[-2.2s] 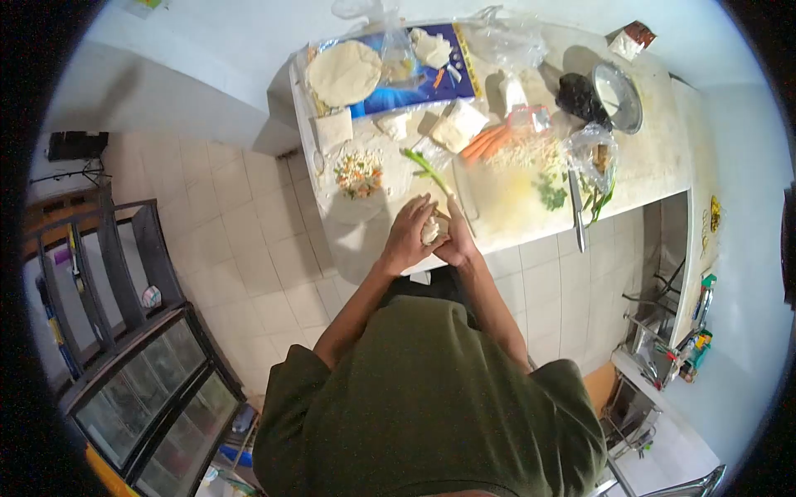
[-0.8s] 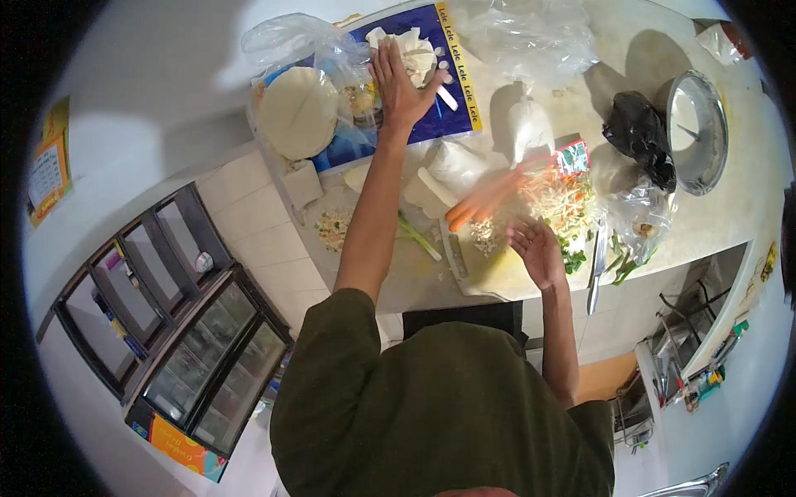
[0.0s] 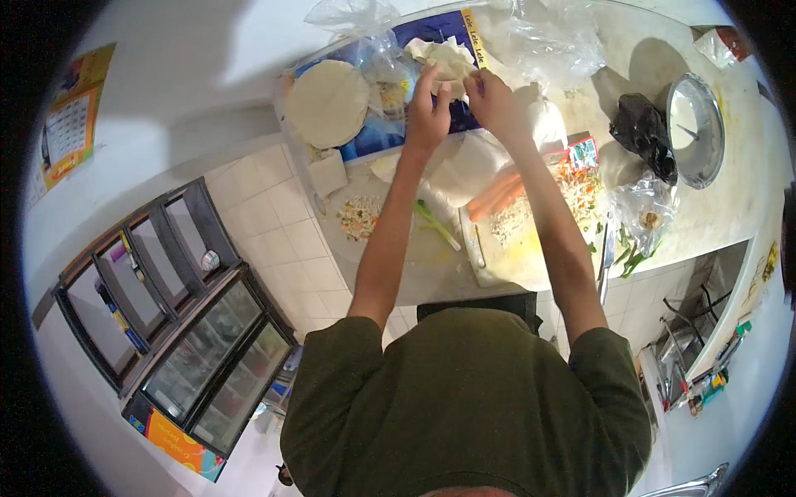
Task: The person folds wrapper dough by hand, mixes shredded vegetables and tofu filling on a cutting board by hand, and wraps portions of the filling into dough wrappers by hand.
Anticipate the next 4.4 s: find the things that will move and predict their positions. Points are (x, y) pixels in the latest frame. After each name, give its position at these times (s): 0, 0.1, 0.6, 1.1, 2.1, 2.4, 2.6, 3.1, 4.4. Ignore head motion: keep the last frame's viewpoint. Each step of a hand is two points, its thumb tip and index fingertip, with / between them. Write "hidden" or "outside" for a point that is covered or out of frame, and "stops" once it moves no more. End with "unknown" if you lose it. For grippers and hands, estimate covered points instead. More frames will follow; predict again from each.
dough wrapper with vegetable filling: (359, 219) (359, 219) (359, 219) (359, 219) (363, 215) (365, 215) (363, 222) (380, 244) (389, 267)
left hand: (449, 88)/(438, 66) (456, 102)/(452, 83) (416, 216)/(460, 153) (415, 276)/(413, 261) (354, 243)/(344, 244) (360, 252)/(356, 249) (359, 258)/(356, 256) (379, 281)/(377, 275) (370, 283)/(362, 281)
right hand: (466, 81)/(473, 81) (465, 79)/(457, 86) (520, 88)/(512, 82) (511, 246)/(492, 232) (385, 224)/(387, 227) (390, 225)/(395, 227) (388, 235)/(394, 236) (407, 258)/(413, 254) (420, 250)/(428, 242)

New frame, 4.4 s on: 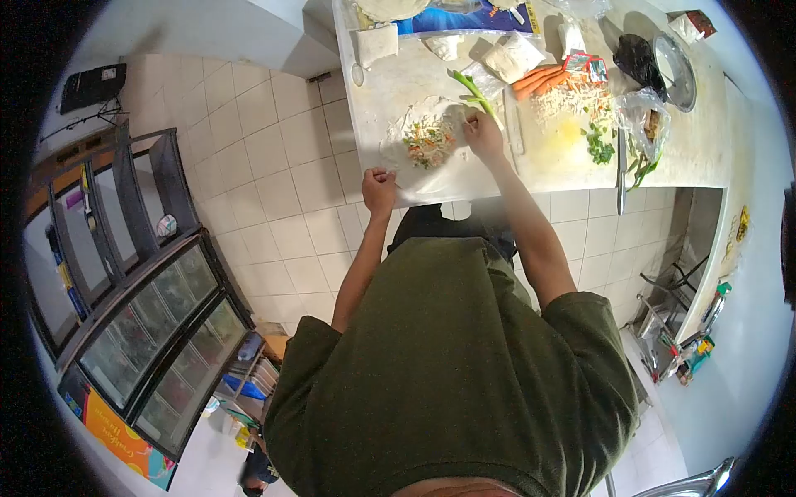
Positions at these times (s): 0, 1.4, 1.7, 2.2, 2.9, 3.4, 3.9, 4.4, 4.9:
dough wrapper with vegetable filling: (428, 142) (424, 141) (428, 138) (423, 134) (446, 142) (455, 139) (449, 142) (451, 137) (427, 140)
left hand: (392, 173)/(382, 172) (421, 131)/(411, 125) (419, 131)/(407, 125) (421, 163)/(431, 140) (421, 171)/(431, 147) (431, 169)/(435, 145) (435, 171)/(427, 150) (433, 176)/(434, 149) (420, 176)/(420, 151)
right hand: (463, 126)/(470, 121) (431, 154)/(436, 142) (439, 167)/(442, 147) (436, 171)/(430, 151) (614, 151)/(622, 144) (673, 91)/(679, 94) (686, 81)/(666, 81) (700, 112)/(666, 84) (451, 176)/(446, 151)

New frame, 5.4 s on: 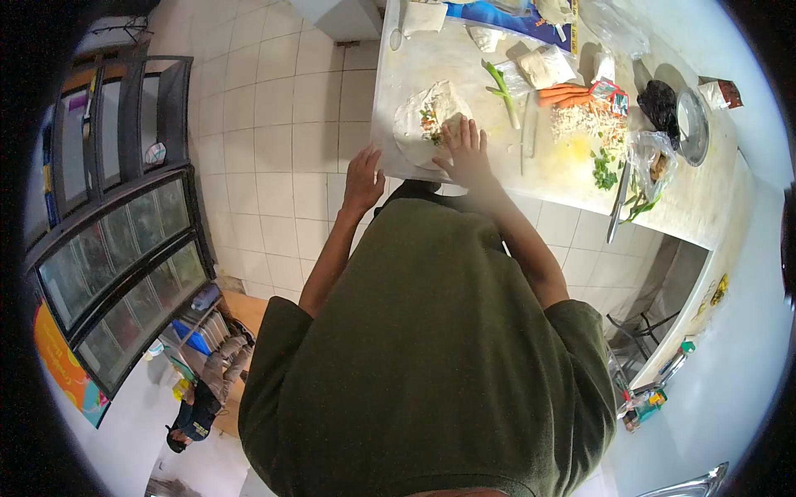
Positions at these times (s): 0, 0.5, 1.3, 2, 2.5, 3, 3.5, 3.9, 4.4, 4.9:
dough wrapper with vegetable filling: (432, 122) (432, 123) (435, 123) (440, 117) (443, 116) (445, 118) (445, 118) (447, 121) stops
left hand: (380, 172)/(378, 151) (388, 157)/(381, 138) (396, 136)/(389, 130) (428, 125)/(423, 115) (430, 127)/(443, 115) (430, 140)/(445, 123) (434, 140)/(447, 121) (434, 140)/(449, 121) stops
right hand: (434, 158)/(445, 123) (436, 156)/(445, 121) (458, 118)/(475, 108) (437, 137)/(441, 136) (450, 124)/(459, 122) (465, 122)/(476, 116) (462, 122)/(474, 111) (483, 138)/(494, 129) (513, 160)/(525, 156) (546, 164)/(554, 159)

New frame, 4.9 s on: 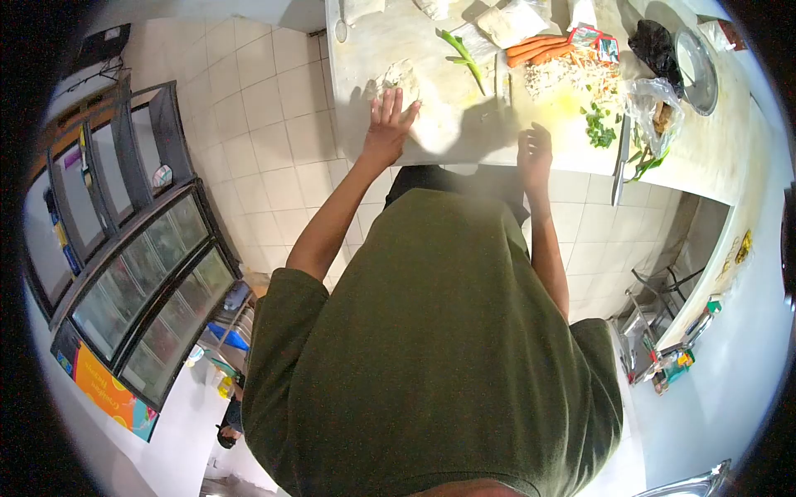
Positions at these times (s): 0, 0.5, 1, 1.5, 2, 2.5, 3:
left hand: (396, 130)/(416, 103) (417, 142)/(401, 146) (420, 133)/(411, 137) (419, 146)/(412, 134) (417, 146)/(412, 134) (411, 131)/(404, 127) (411, 132)/(404, 131)
right hand: (522, 132)/(532, 124) (459, 117)/(468, 95) (445, 123)/(451, 101) (447, 124)/(427, 109) (457, 128)/(431, 120) (444, 110)/(432, 90) (445, 122)/(435, 106)

